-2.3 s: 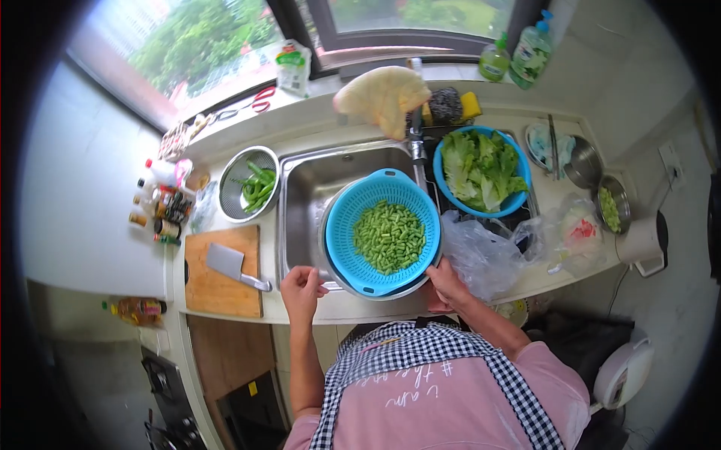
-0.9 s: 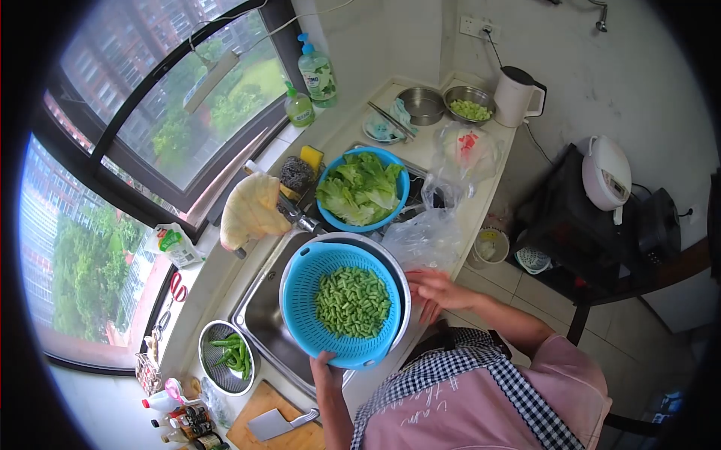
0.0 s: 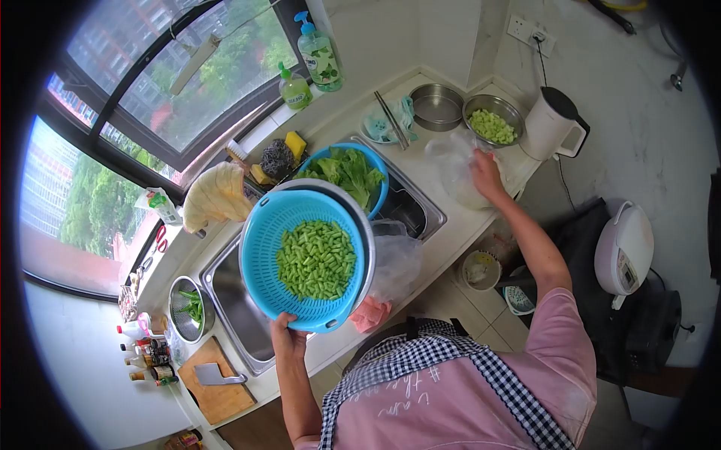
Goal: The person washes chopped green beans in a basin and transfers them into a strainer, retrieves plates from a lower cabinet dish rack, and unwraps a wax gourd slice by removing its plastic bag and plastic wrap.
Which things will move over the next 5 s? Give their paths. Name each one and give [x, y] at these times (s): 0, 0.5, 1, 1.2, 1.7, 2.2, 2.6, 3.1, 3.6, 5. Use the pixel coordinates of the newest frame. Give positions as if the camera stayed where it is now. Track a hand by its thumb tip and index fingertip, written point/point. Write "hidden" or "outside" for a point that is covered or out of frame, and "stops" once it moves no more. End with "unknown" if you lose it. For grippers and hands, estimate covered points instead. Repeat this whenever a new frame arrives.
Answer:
blue colander of green beans nested in a steel basin: [306, 256] [409, 205] [454, 168] [455, 164] [445, 167] [445, 167] [445, 167] [445, 167] [445, 167] hidden
clear plastic bag with red print: [464, 166] [542, 147] [557, 274] [555, 281] [481, 255] [245, 337] [214, 368] [176, 399] [151, 378] [198, 396]
round wax gourd slice: [470, 178] [520, 166] [540, 288] [528, 287] [441, 273] [254, 351] [223, 383] [188, 417] [160, 390] [185, 400]
left hand: [294, 316]/[294, 299] [375, 243]/[379, 236] [424, 189]/[425, 188] [425, 184]/[426, 184] [380, 243]/[389, 241] [238, 337]/[273, 330] [233, 370]/[256, 360] [240, 427]/[243, 419] outside/[240, 449] outside
right hand: [471, 162]/[469, 157] [585, 123]/[580, 114] [590, 264]/[583, 255] [589, 278]/[584, 263] [528, 242]/[508, 213] [220, 318]/[212, 305] [180, 358]/[182, 352] [137, 392]/[145, 397] [132, 381]/[140, 381] [268, 434]/[267, 430]

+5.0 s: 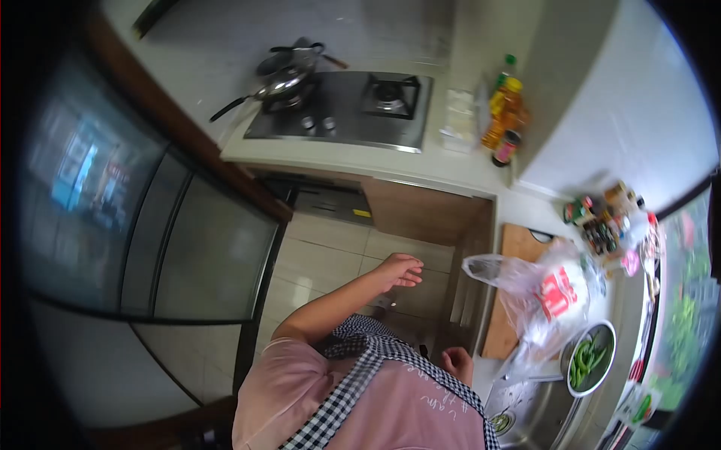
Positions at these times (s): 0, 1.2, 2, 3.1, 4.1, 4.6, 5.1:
black-fronted dish rack drawer: [327, 199] [321, 198] [296, 246] [289, 251] stops
translucent round plastic lid: hidden hidden [273, 187] [294, 222] [320, 222] [322, 229] [322, 229]
left hand: [419, 262]/[421, 265] [303, 187]/[304, 192] [280, 238]/[278, 246] [281, 209]/[281, 213] [278, 209]/[279, 210] [278, 209]/[278, 205] [267, 210]/[269, 203]
right hand: [443, 355]/[446, 354] [312, 252]/[316, 246] [299, 226]/[299, 224] [310, 227]/[312, 229] [308, 219]/[312, 217] [322, 204]/[328, 204] [322, 203]/[329, 202]

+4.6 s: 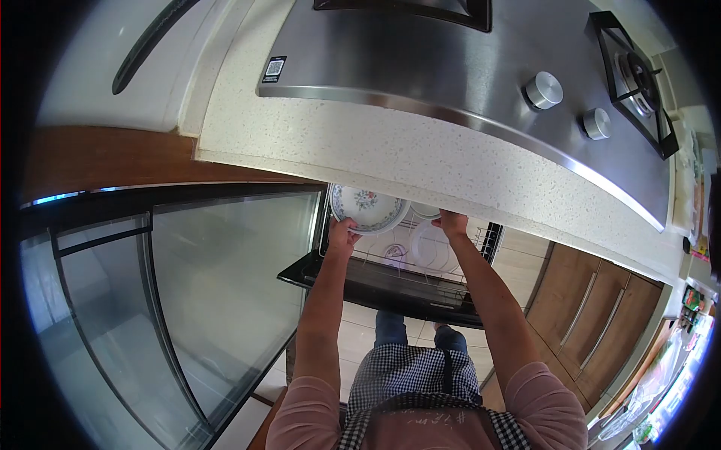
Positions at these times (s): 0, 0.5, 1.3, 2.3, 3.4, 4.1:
black-fronted dish rack drawer: [389, 292] [389, 292] [401, 300] [478, 234] hidden hidden
stack of white floral plates: [368, 204] [372, 223] [358, 301] [377, 383] hidden outside
left hand: [354, 223]/[347, 208] [345, 249]/[340, 222] [322, 328]/[314, 288] [295, 355]/[313, 287] unknown
right hand: [437, 204]/[441, 199] [436, 204]/[443, 195] [423, 314]/[418, 315] [459, 340]/[452, 324] unknown

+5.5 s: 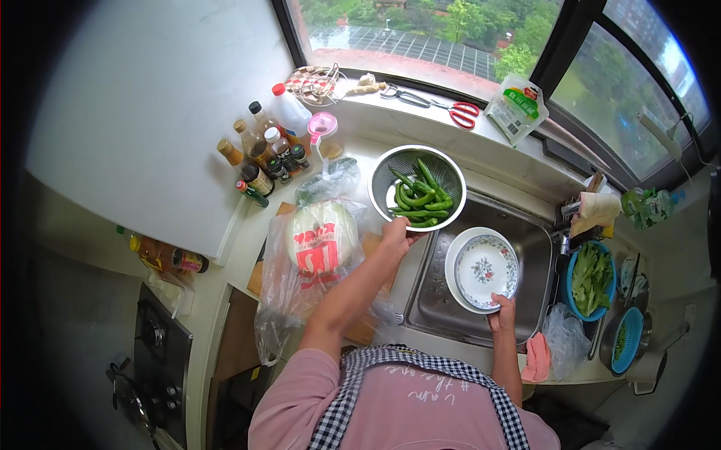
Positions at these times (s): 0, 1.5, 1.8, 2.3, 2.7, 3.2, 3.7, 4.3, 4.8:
clear plastic bag with red print: [318, 261] [318, 261] [318, 261] [318, 261] [318, 261] [318, 261] [321, 253] [337, 229] [338, 227]
round wax gourd slice: [322, 237] [322, 237] [322, 237] [322, 237] [322, 237] [322, 237] [318, 230] [332, 217] [334, 217]
stack of white floral plates: [482, 270] [424, 211] [420, 203] [414, 190] [409, 180] stops
metal strainer of green peppers: [417, 188] [382, 170] [389, 176] [403, 206] [500, 287] [514, 303] [491, 294] [484, 297] [492, 304]
left hand: [408, 222]/[411, 217] [373, 207]/[382, 206] [378, 215]/[387, 216] [388, 249]/[390, 237] [476, 304]/[468, 289] [313, 287]/[262, 269] [327, 272]/[333, 274] [324, 230]/[332, 226] [311, 208]/[324, 202]
right hand: [492, 297]/[499, 275] [423, 195]/[418, 198] [424, 196]/[417, 204] [480, 264]/[461, 249] [507, 337]/[506, 328] [512, 345]/[512, 334] [506, 337]/[503, 324] [495, 342]/[492, 329] [497, 344]/[493, 335]

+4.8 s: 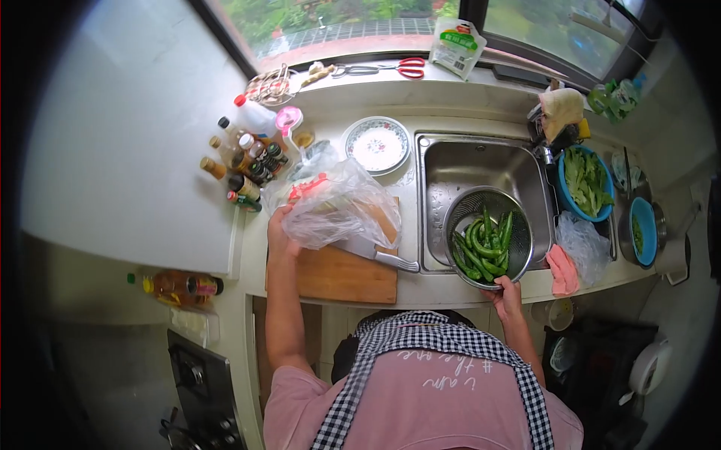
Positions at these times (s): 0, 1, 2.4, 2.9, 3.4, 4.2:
clear plastic bag with red print: [332, 205] [482, 218] [535, 246] [550, 246] [531, 233] [584, 224]
round wax gourd slice: [323, 199] [459, 203] [514, 228] [528, 229] [501, 230] [550, 234]
metal strainer of green peppers: [488, 237] [573, 241] [610, 245] stops
left hand: [287, 207]/[297, 197] [474, 178]/[474, 177] [531, 205]/[528, 208] [536, 213]/[537, 216] [494, 216]/[500, 216] [535, 222]/[533, 234]
right hand: [498, 278]/[494, 269] [590, 279]/[585, 269] [622, 272]/[615, 275] [590, 277]/[600, 239] [576, 220]/[571, 222] [635, 177]/[626, 180]

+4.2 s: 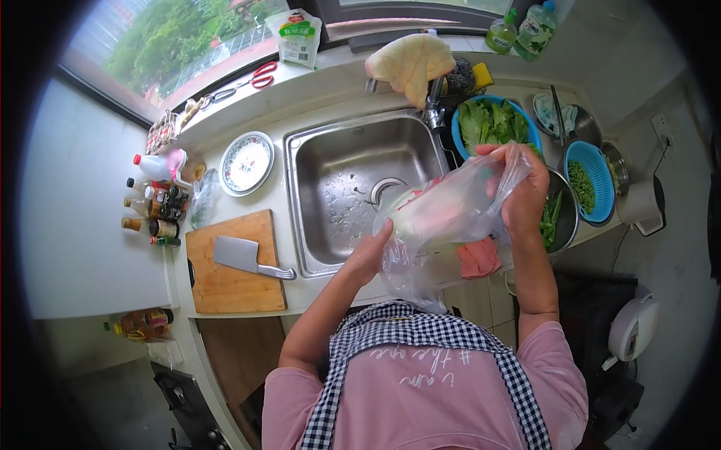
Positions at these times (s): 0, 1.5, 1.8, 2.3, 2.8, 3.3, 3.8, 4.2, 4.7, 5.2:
clear plastic bag with red print: [448, 219] [236, 268] [260, 286] [319, 306] [314, 305] [254, 299] [140, 267] [102, 276] [224, 245] [292, 258]
round wax gourd slice: [431, 223] [261, 266] [285, 274] [337, 282] [343, 280] [288, 254] [173, 244] [152, 246] [226, 274] [217, 244]
left hand: [390, 222]/[402, 230] [272, 310]/[265, 277] [277, 310]/[277, 303] [307, 310]/[312, 303] [340, 308]/[337, 269] [324, 307]/[313, 265] [217, 267]/[185, 232] [168, 259]/[133, 227] [211, 253]/[223, 230] [178, 232]/[193, 202]
right hand: [510, 150]/[495, 157] [194, 238]/[195, 237] [226, 281]/[233, 274] [328, 368]/[330, 348] [244, 330]/[242, 323] [132, 411]/[147, 398] unknown

